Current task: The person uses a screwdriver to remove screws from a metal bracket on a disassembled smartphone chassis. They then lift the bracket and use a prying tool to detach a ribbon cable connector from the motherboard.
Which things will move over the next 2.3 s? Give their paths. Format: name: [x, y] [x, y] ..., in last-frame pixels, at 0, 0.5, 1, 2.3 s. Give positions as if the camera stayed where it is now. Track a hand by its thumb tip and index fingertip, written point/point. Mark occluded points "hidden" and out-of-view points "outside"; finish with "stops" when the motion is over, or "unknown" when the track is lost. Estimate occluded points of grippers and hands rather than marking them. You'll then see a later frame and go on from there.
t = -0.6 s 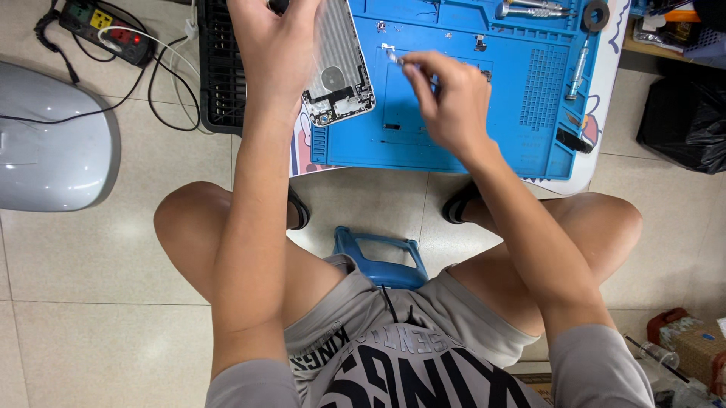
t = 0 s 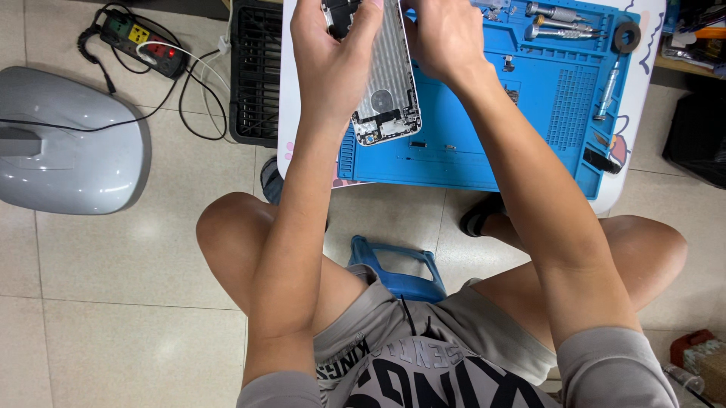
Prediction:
open silver smartphone chassis: [382, 73] [394, 76] [467, 139] [454, 161]
thin metal prying tool: hidden hidden [524, 101] [514, 138]
left hand: outside [392, 23]/outside [484, 98]/[489, 81] [475, 133]/[499, 118]
right hand: [405, 13]/[406, 5] outside [520, 101]/[517, 97] [504, 132]/[511, 136]

